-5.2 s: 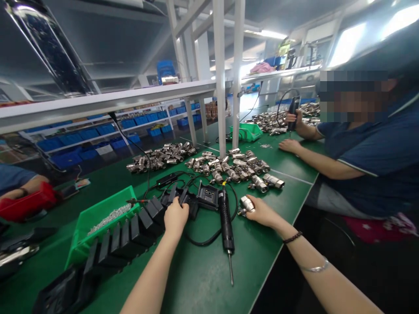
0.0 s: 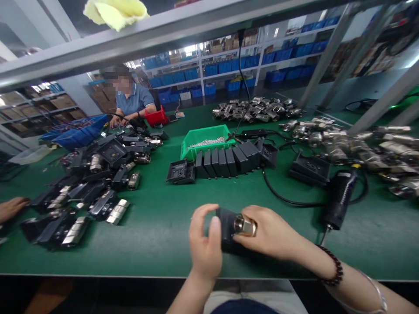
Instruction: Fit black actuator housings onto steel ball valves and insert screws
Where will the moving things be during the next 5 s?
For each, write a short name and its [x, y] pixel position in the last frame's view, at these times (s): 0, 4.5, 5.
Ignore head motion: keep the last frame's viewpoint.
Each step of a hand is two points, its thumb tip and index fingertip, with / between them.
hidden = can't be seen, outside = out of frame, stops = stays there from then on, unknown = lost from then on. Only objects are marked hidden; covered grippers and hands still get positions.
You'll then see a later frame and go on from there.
steel ball valve: [245, 226] [187, 228] [187, 228]
black actuator housing: [227, 229] [187, 206] [187, 206]
black actuator housing: [180, 172] [177, 168] [247, 240]
left hand: [218, 217]/[220, 207] [170, 179]/[169, 181] [233, 213]/[224, 231]

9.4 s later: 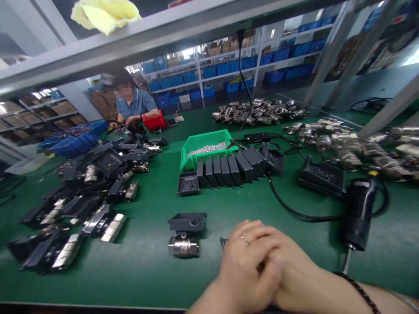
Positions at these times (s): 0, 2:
black actuator housing: [189, 184] [298, 247]
left hand: [269, 255]/[276, 242] [298, 223]/[285, 221]

